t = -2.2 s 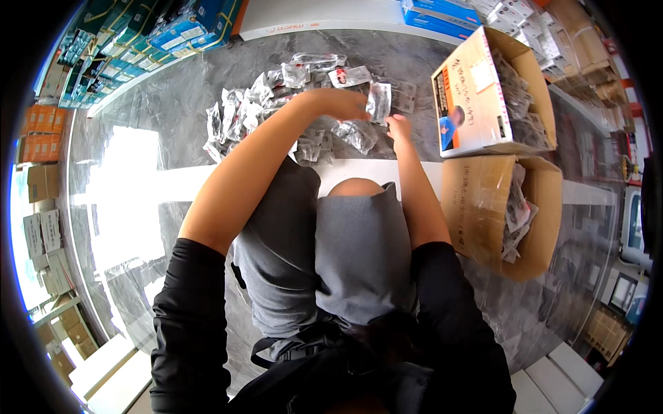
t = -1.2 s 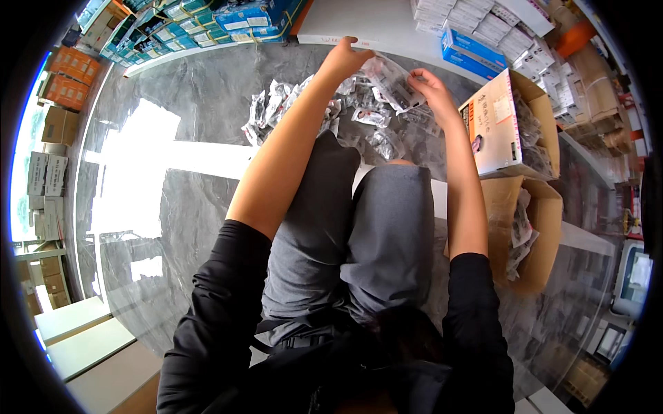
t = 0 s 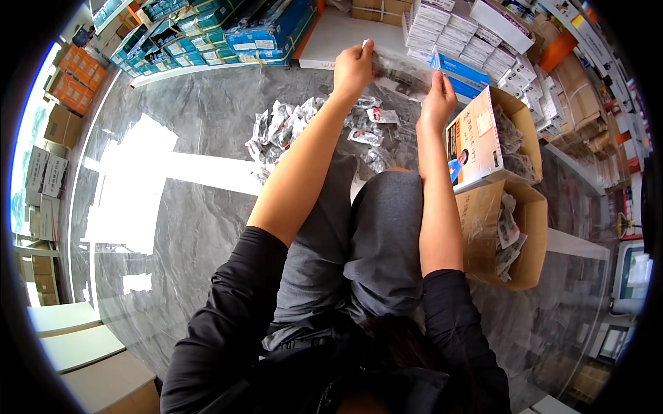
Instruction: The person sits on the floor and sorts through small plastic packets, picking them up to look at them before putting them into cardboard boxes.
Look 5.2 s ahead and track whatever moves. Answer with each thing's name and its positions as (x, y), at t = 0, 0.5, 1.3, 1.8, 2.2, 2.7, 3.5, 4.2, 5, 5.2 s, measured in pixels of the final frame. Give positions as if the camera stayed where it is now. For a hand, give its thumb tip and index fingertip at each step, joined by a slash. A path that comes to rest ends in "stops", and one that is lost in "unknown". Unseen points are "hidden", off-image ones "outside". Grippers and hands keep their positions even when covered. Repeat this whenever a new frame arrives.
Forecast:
clear plastic packet with dark hardware and white edge: (400, 77) (397, 79) (386, 102) (383, 90) (384, 83) (390, 79) (394, 74) (393, 67) (395, 68) (384, 68)
left hand: (373, 43)/(372, 62) (384, 48)/(380, 65) (394, 62)/(377, 71) (370, 47)/(369, 64) (357, 46)/(362, 62) (359, 42)/(367, 57) (366, 45)/(362, 67) (354, 41)/(359, 64) (354, 35)/(366, 52) (343, 36)/(358, 45)
right hand: (438, 73)/(431, 73) (431, 72)/(423, 71) (395, 78)/(395, 79) (408, 83)/(407, 83) (418, 79)/(412, 81) (418, 74)/(413, 75) (437, 67)/(423, 86) (434, 65)/(419, 66) (436, 69)/(425, 85) (425, 69)/(417, 74)

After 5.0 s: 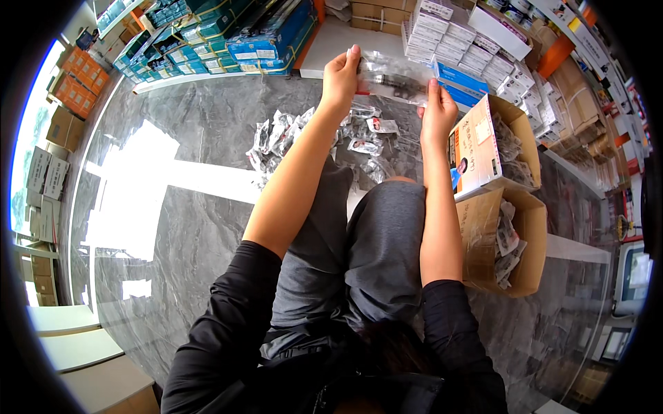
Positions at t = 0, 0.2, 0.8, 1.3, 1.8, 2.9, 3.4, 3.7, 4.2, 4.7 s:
clear plastic packet with dark hardware and white edge: (394, 79) (384, 79) (370, 71) (369, 68) (390, 80) (393, 85) (495, 160) (506, 227) stops
left hand: (355, 46)/(366, 63) (343, 47)/(358, 56) (326, 45)/(340, 54) (324, 43)/(339, 50) (350, 46)/(365, 62) (357, 52)/(369, 65) (396, 82)/(402, 94) (414, 105)/(411, 117) (393, 128)/(389, 135) (377, 120)/(375, 129)
right hand: (435, 79)/(424, 96) (424, 80)/(416, 85) (408, 84)/(400, 98) (409, 82)/(398, 97) (429, 76)/(415, 85) (428, 82)/(419, 91) (495, 174)/(487, 160) (508, 204)/(506, 215) (438, 153)/(441, 148) (397, 168)/(399, 170)

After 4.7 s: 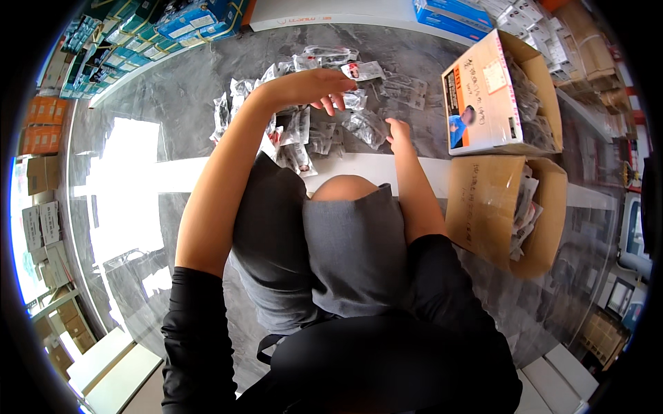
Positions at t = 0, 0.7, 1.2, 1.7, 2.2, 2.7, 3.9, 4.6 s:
crinkled clear plastic packet of metal parts: (365, 128) (374, 122) (340, 65) (310, 26) (319, 57) (334, 60) (342, 68) (332, 52)
left hand: (352, 81)/(352, 91) (342, 80)/(343, 86) (306, 33)/(286, 28) (260, 12)/(281, 20) (278, 26)/(290, 30) (291, 25)/(301, 31) (292, 33)/(308, 46) (272, 22)/(283, 26)
right hand: (388, 118)/(391, 120) (384, 120)/(384, 122) (366, 44)/(361, 45) (356, 10)/(351, 11) (369, 25)/(353, 29) (382, 27)/(366, 34) (398, 28)/(386, 31) (412, 18)/(390, 15)

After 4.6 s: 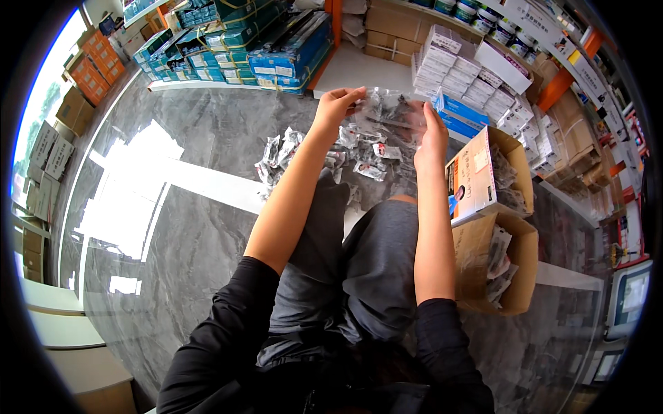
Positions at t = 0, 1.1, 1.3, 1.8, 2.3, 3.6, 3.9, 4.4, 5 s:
crinkled clear plastic packet of metal parts: (391, 112) (389, 113) (392, 110) (397, 116) (389, 119) (394, 118) (395, 122) (392, 122) (387, 93)
left hand: (361, 90)/(363, 96) (364, 88)/(358, 92) (362, 82)/(357, 87) (374, 92)/(381, 97) (371, 91)/(378, 96) (384, 99)/(382, 102) (388, 106)/(384, 107) (384, 106)/(380, 108) (362, 86)/(366, 92)
right hand: (427, 105)/(417, 103) (429, 106)/(419, 104) (430, 104)/(421, 102) (435, 105)/(427, 102) (414, 106)/(412, 104) (421, 101)/(411, 103) (425, 103)/(414, 108) (416, 103)/(406, 109) (410, 103)/(403, 103)

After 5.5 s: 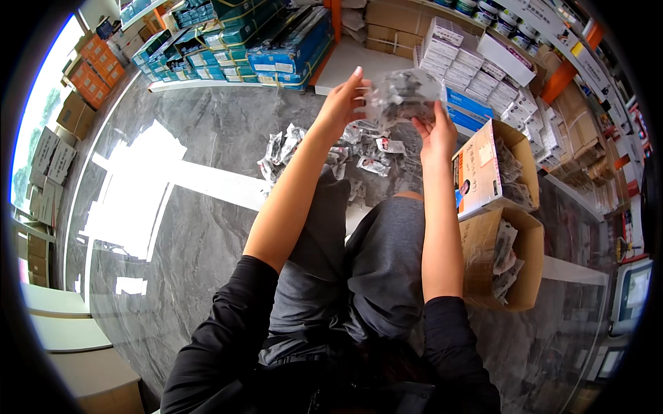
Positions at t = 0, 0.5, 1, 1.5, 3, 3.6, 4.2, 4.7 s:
crinkled clear plastic packet of metal parts: (404, 97) (411, 94) (458, 125) (509, 166) hidden hidden hidden hidden
clear plastic packet with red and white label: (374, 166) (374, 166) (374, 166) (374, 166) (378, 163) (395, 85) (386, 102) (393, 109)
left hand: (360, 73)/(369, 87) (378, 90)/(375, 102) (387, 88)/(393, 93) (404, 103)/(408, 109) (377, 126)/(373, 126) (396, 106)/(391, 101) (376, 99)/(376, 99) (377, 96)/(377, 106)
right hand: (441, 103)/(429, 102) (447, 109)/(434, 107) (481, 144)/(469, 141) (476, 153)/(477, 151) (388, 158)/(386, 162) (412, 64)/(407, 64) (407, 89)/(407, 92) (422, 92)/(423, 96)

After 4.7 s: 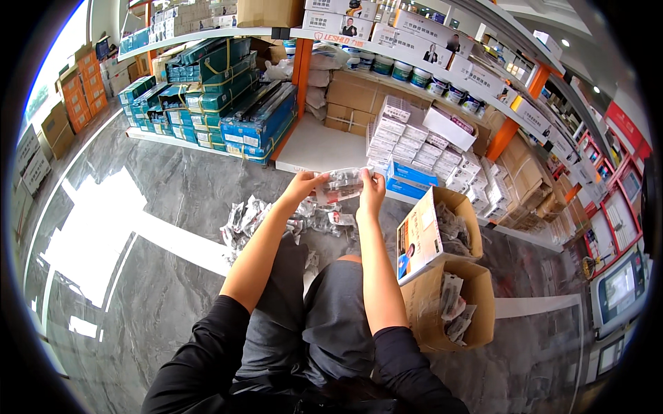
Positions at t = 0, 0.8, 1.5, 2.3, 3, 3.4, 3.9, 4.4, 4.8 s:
clear plastic packet with red and white label: (340, 185) (337, 184) (337, 184) (330, 184) (325, 180) (328, 191) (332, 193) (333, 198) (332, 199)
left hand: (327, 174)/(327, 183) (324, 174)/(325, 181) (321, 172)/(323, 177) (308, 159)/(319, 166) (309, 156)/(314, 166) (326, 167)/(326, 177) (330, 167)/(330, 177) (333, 170)/(331, 181) (334, 171)/(330, 182)
right hand: (365, 170)/(366, 173) (364, 171)/(364, 174) (363, 170)/(362, 176) (357, 171)/(356, 180) (358, 170)/(355, 169) (335, 176)/(335, 176) stops

